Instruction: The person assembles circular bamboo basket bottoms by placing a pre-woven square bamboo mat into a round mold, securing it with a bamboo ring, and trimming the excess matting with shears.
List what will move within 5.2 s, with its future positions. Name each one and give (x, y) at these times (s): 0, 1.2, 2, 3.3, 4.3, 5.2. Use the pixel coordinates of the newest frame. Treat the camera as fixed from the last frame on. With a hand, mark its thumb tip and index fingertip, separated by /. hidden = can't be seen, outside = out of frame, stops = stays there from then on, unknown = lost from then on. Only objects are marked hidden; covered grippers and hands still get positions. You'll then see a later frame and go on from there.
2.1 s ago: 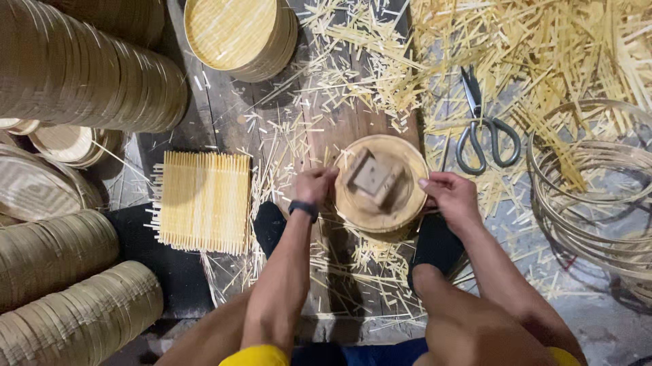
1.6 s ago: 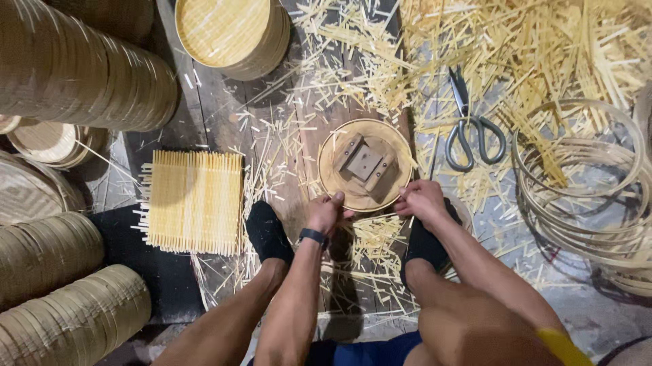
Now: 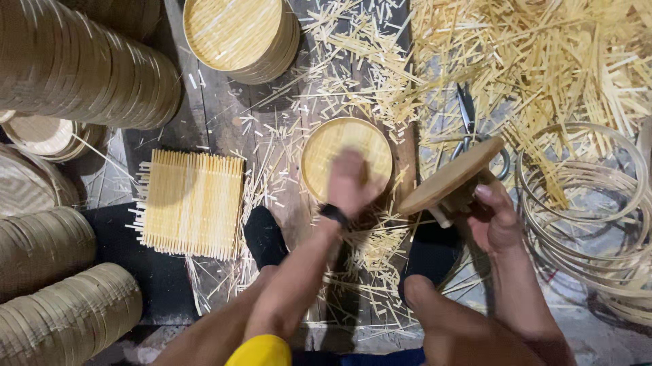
round wooden mold with handle: (451, 178) (436, 175) (358, 166) hidden hidden hidden
round woven bamboo tray: (345, 161) (205, 0) (220, 47) stops
woven bamboo mat: (191, 203) (191, 203) (191, 203) (360, 168) (370, 162) (370, 162)
thin bamboo ring: hidden hidden hidden hidden outside (390, 362)
left hand: (371, 183)/(360, 169) (245, 61)/(253, 46) (272, 171)/(263, 161) (311, 176)/(294, 166) (314, 144)/(296, 127) (322, 172)/(345, 230)
right hand: (483, 191)/(461, 162) (463, 183)/(456, 163) (403, 177)/(398, 175) (404, 175)/(406, 169) outside (356, 236)/(380, 243)

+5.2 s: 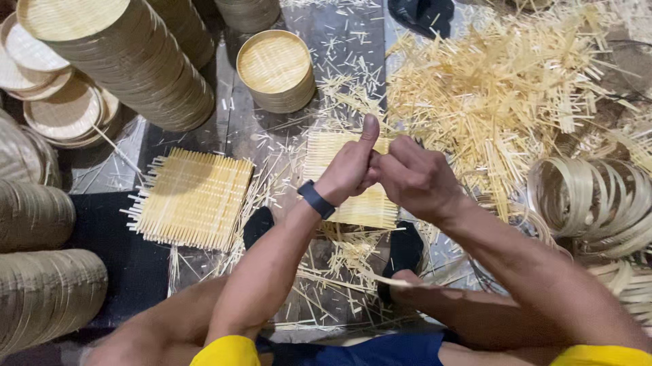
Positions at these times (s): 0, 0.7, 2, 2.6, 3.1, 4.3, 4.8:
thin bamboo ring: (392, 264) (368, 182) (346, 178) (346, 183) (346, 182) (351, 179) (344, 190)
left hand: (366, 115)/(364, 169) (328, 126)/(327, 144) (308, 176)/(302, 175) (310, 177)/(305, 177) (309, 177)/(305, 176) (346, 142)/(345, 142) (344, 144)/(336, 155)
right hand: (376, 166)/(391, 171) (420, 138)/(413, 159) (384, 173)/(385, 169) (382, 177)/(387, 174) (381, 177)/(386, 173) (350, 176)/(361, 157) (361, 151)/(364, 167)

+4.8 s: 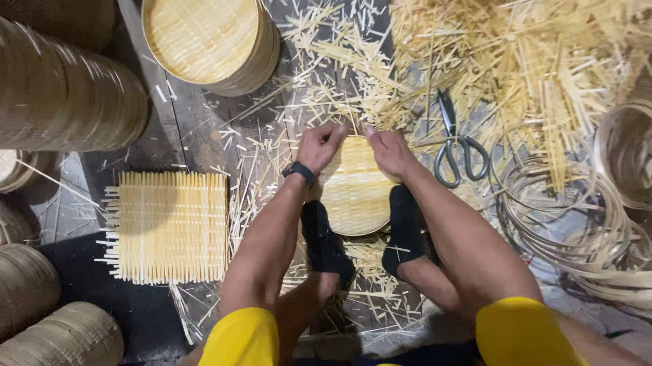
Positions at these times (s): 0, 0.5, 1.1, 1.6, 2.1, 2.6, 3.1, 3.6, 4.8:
round wooden mold with handle: hidden (347, 179) (341, 180) (353, 183) (361, 184) (369, 187) (365, 184) (365, 189) (357, 190)
woven bamboo mat: (354, 185) (369, 197) (348, 185) (359, 187) (365, 187) (371, 192) (365, 188) (365, 191) (357, 192)
thin bamboo ring: (354, 187) (365, 199) (345, 185) (355, 186) (363, 185) (371, 189) (365, 187) (366, 190) (357, 192)
large metal shears: (456, 142) (456, 142) (439, 157) (423, 216) (425, 183) (423, 171) (423, 169) (420, 169) (410, 170)
left hand: (345, 129)/(337, 142) (338, 221)/(343, 206) (368, 193)/(328, 150) (361, 206)/(363, 157) (384, 196)/(351, 155) (378, 211)/(376, 161) (391, 197)/(359, 161) (387, 210)/(378, 171) (379, 199)/(341, 165)
right hand: (369, 131)/(376, 147) (502, 202)/(514, 197) (434, 187)/(436, 182) (398, 201)/(401, 211) (426, 194)/(450, 168) (432, 179)/(442, 175) (441, 182)/(445, 173) (422, 181)/(440, 160) (413, 182)/(431, 168)

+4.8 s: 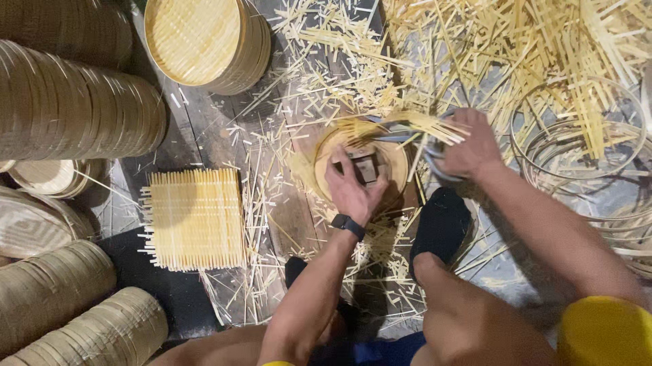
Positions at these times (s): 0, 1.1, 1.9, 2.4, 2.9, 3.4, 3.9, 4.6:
round wooden mold with handle: (362, 168) (358, 169) (361, 178) (362, 182) (377, 183) (375, 184) (373, 162) (382, 160)
woven bamboo mat: (361, 170) (358, 171) (361, 179) (365, 182) (381, 182) (376, 185) (375, 163) (375, 152)
thin bamboo ring: (361, 170) (358, 171) (361, 179) (365, 182) (381, 182) (376, 185) (375, 163) (375, 152)
large metal shears: (423, 140) (413, 140) (408, 148) (478, 110) (479, 104) stops
left hand: (384, 175)/(338, 143) (385, 182)/(359, 142) (378, 202)/(394, 186) (344, 139)/(337, 131) (374, 137)/(369, 135) (334, 182)/(329, 184) (346, 197)/(350, 195) (360, 184)/(347, 162)
right hand: (427, 154)/(450, 136) (432, 153)/(454, 135) (428, 143)/(443, 124) (470, 126)/(483, 123) (411, 165)/(420, 164) (415, 181)/(420, 183) (409, 184)/(408, 187) (387, 171)/(406, 147)

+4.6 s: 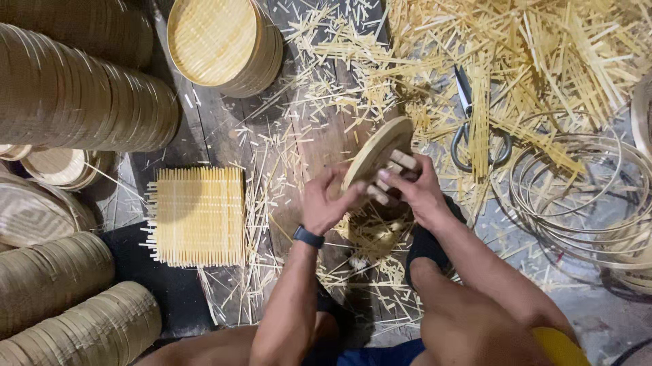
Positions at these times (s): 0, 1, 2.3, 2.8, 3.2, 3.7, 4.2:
round wooden mold with handle: (381, 163) (449, 178) (410, 168) (354, 159) (361, 158) stops
woven bamboo mat: (375, 156) (328, 165) (185, 22) (216, 53) stops
thin bamboo ring: (375, 156) (329, 165) (185, 22) (216, 53) stops
woven bamboo mat: (197, 217) (197, 217) (197, 217) (197, 217) (198, 214) (205, 218) (241, 175)
left hand: (359, 184)/(347, 164) (371, 166)/(353, 152) (235, 87)/(223, 49) (310, 152)/(305, 145) (247, 223)/(220, 217) (213, 251)/(213, 256) (218, 216)/(210, 208)
right hand: (385, 173)/(403, 154) (473, 193)/(465, 170) (437, 177)/(430, 157) (383, 156)/(378, 145) (422, 180)/(415, 183) (426, 181)/(420, 180) (436, 166)/(426, 167)

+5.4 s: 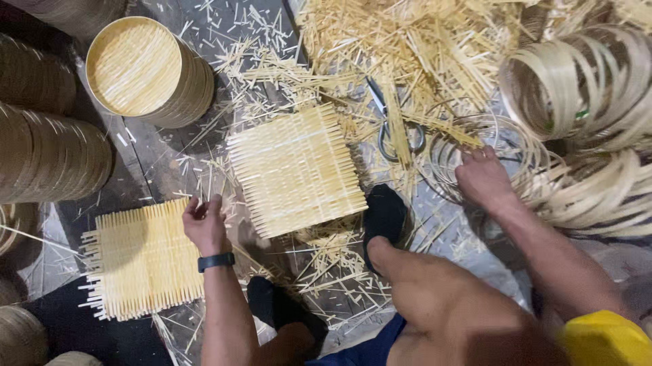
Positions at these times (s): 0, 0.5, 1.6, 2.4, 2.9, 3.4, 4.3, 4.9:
thin bamboo ring: (477, 158) (498, 152) (342, 252) (309, 193) (308, 188) (303, 161) (303, 164) (305, 166)
left hand: (217, 198)/(199, 199) (321, 158)/(330, 146) (246, 142)/(282, 188) (244, 150)/(251, 169) (250, 154)/(248, 177) (255, 168)/(252, 163) (262, 176)/(256, 178) (266, 179)/(260, 180)
right hand: (464, 183)/(467, 175) (589, 109)/(566, 119) (282, 180)/(288, 179) (330, 131)/(325, 147) (338, 127)/(367, 145) (341, 140)/(343, 132) (340, 146)/(343, 142) (344, 147)/(348, 143)

